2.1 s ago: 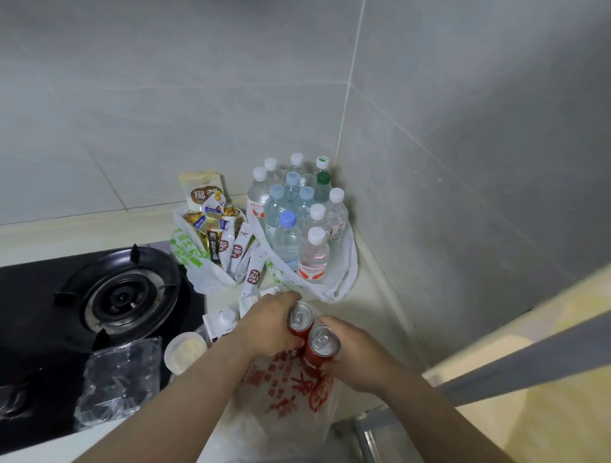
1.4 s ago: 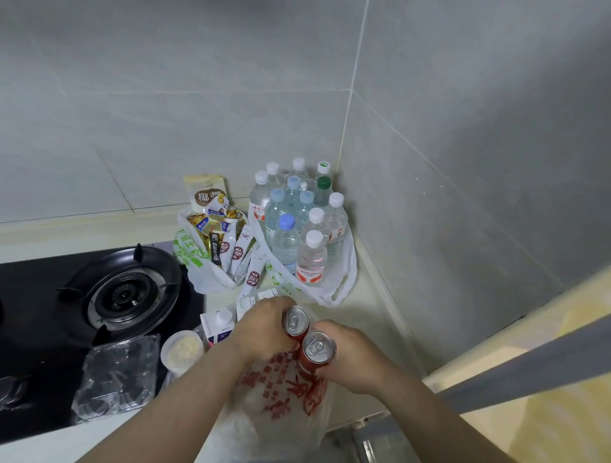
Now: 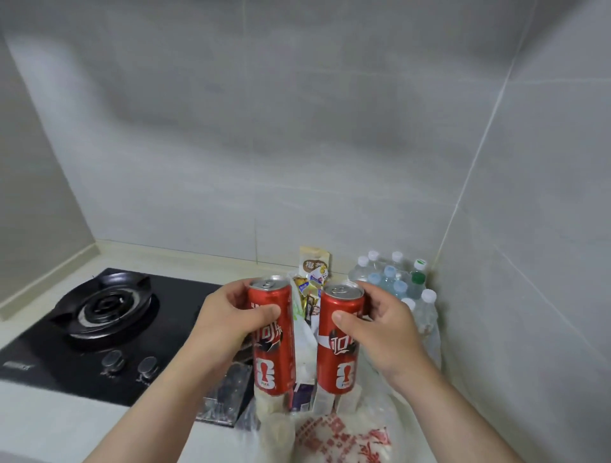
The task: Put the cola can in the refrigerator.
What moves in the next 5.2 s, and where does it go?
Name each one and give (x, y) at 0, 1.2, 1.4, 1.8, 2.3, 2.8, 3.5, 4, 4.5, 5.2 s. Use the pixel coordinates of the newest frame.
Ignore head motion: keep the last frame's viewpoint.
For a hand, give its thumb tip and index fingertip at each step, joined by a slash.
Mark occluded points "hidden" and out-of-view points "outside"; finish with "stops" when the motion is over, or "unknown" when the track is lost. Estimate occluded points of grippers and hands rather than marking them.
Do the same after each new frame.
red cola can: (272, 336) outside outside hidden hidden hidden hidden hidden hidden hidden
red cola can: (339, 339) (54, 361) (19, 385) outside hidden hidden hidden hidden hidden hidden
left hand: (279, 313)/(274, 288) outside outside unknown
right hand: (334, 320)/(339, 288) (35, 340)/(24, 308) outside outside unknown

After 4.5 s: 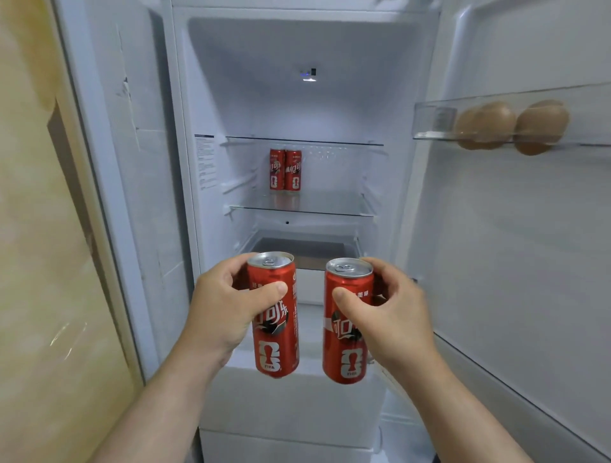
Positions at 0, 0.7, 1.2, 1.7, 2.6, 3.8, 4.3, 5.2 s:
red cola can: (274, 315) (256, 221) (269, 185) (280, 176) (290, 176) (300, 174) (305, 173) (306, 171)
red cola can: (347, 321) (291, 226) (301, 183) (307, 179) (311, 176) (320, 176) stops
left hand: (281, 283)/(273, 257) (265, 204)/(262, 190) (276, 164)/(272, 156) (286, 157)/(282, 150) (297, 159)/(291, 151) (307, 182)/(300, 170) (310, 180)/(306, 170) (310, 167)/(307, 151)
right hand: (332, 292)/(350, 268) (286, 209)/(295, 195) (296, 161)/(309, 153) (303, 159)/(316, 152) (308, 159)/(316, 152) (311, 183)/(323, 172) (315, 181)/(325, 171) (320, 175)/(326, 149)

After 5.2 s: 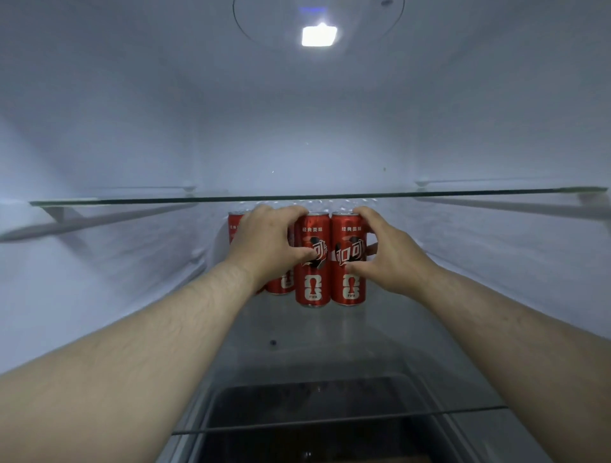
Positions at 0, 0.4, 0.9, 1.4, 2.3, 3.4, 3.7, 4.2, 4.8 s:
left hand: (320, 250)/(309, 215) (320, 240)/(308, 208) (318, 239)/(307, 208) (317, 239)/(307, 207) (321, 238)/(308, 210) (304, 263)/(294, 213) (289, 271)/(289, 265) (286, 313)/(285, 289) (295, 403)/(285, 350)
right hand: (344, 265)/(350, 207) (345, 267)/(350, 210) (343, 262)/(349, 211) (343, 261)/(350, 209) (342, 259)/(350, 203) (367, 263)/(368, 226) (371, 267)/(366, 239) (361, 298)/(353, 280) (417, 380)/(399, 317)

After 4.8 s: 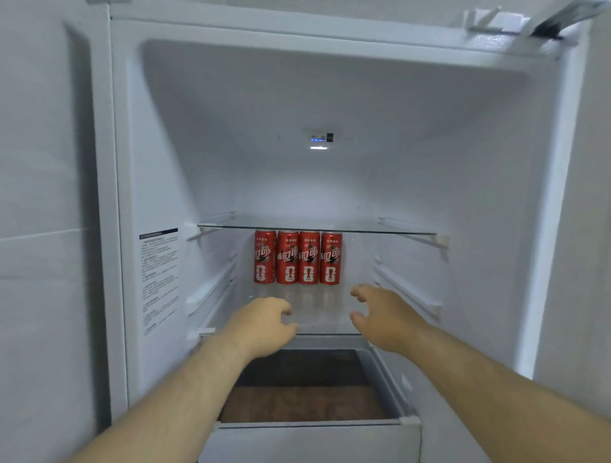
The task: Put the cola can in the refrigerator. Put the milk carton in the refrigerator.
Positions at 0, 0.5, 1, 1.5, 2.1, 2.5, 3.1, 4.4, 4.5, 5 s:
left hand: (298, 321)/(293, 303) (327, 347)/(321, 320) (359, 377)/(354, 342) outside/(419, 412) unknown
right hand: (351, 311)/(348, 288) (398, 341)/(393, 304) (441, 383)/(429, 331) outside/(533, 397) unknown

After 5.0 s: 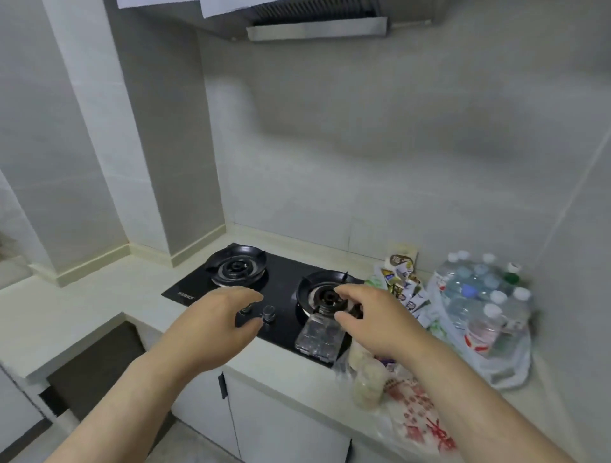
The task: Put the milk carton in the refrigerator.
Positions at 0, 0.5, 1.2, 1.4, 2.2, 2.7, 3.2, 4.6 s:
left hand: (261, 310)/(266, 288) (358, 307)/(359, 297) (359, 313)/(368, 299) (365, 310)/(373, 297) (404, 325)/(404, 314) (415, 347)/(413, 324) (419, 348)/(422, 326) (431, 355)/(422, 338)
right hand: (337, 310)/(332, 285) (435, 323)/(434, 301) (446, 339)/(451, 321) (455, 339)/(460, 321) (470, 339)/(465, 326) (450, 352)/(449, 332) (446, 352)/(443, 328) (443, 357)/(434, 331)

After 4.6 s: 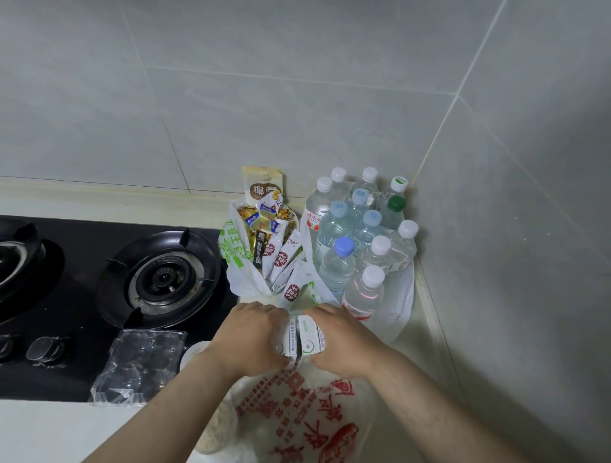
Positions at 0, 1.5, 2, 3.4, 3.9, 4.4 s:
white milk carton: (287, 340) (145, 361) outside hidden hidden hidden
white milk carton: (309, 337) (234, 330) outside hidden hidden hidden
left hand: (292, 360)/(282, 328) (127, 379)/(125, 312) unknown
right hand: (309, 353)/(297, 312) (208, 342)/(216, 277) outside unknown

